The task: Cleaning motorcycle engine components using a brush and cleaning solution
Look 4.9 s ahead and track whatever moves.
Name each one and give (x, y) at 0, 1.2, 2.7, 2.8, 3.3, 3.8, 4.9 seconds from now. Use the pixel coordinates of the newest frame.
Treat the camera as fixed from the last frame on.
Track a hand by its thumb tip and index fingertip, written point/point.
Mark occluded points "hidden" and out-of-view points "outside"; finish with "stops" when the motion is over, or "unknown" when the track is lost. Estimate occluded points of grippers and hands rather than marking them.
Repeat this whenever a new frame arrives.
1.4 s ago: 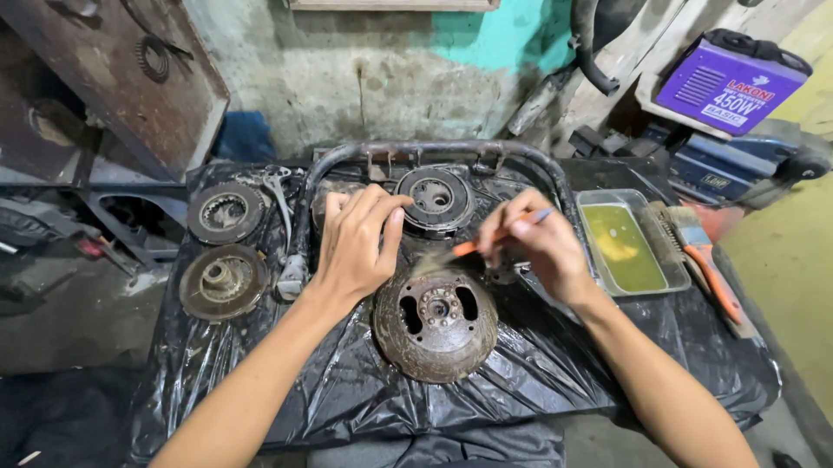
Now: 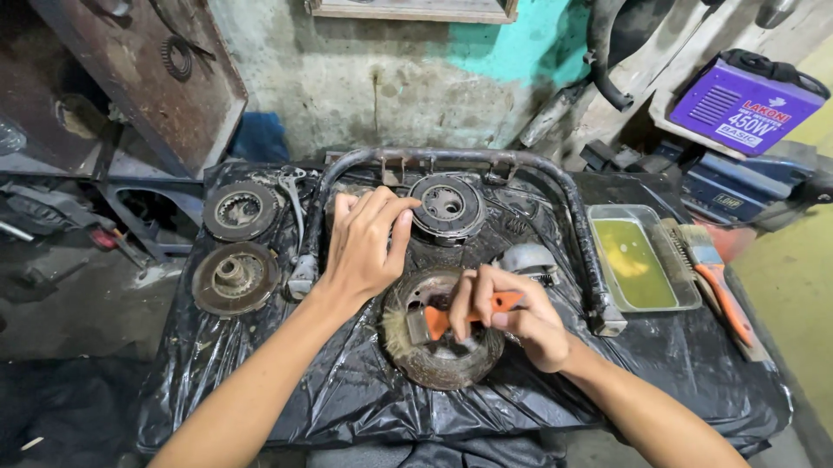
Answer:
orange-handled paintbrush: (449, 319) (439, 330) (430, 294) (432, 334) (525, 284) (458, 265) (465, 326)
right hand: (490, 327)/(485, 328) (454, 310)/(452, 304) (446, 305)/(450, 311) (448, 334)/(451, 343) (544, 234)/(537, 242) (494, 241)/(487, 248) (481, 276)/(474, 282)

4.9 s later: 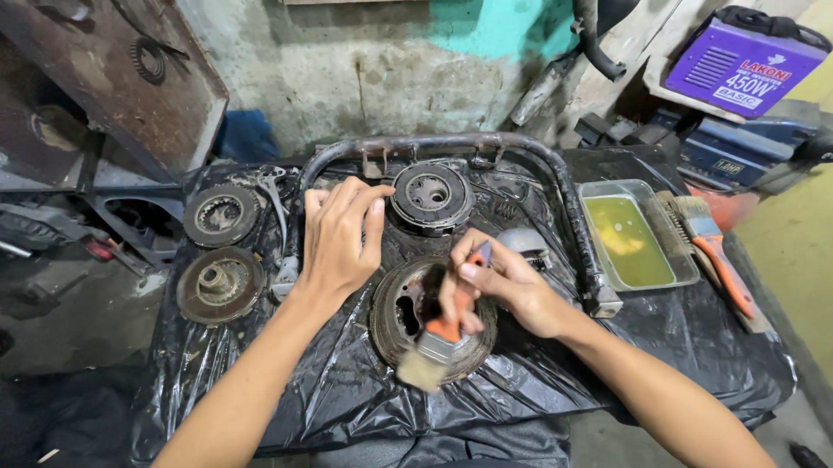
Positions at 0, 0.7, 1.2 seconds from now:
orange-handled paintbrush: (449, 321) (423, 277) (506, 284)
right hand: (462, 268)/(456, 275) (454, 281)/(438, 295) (503, 235)/(490, 240)

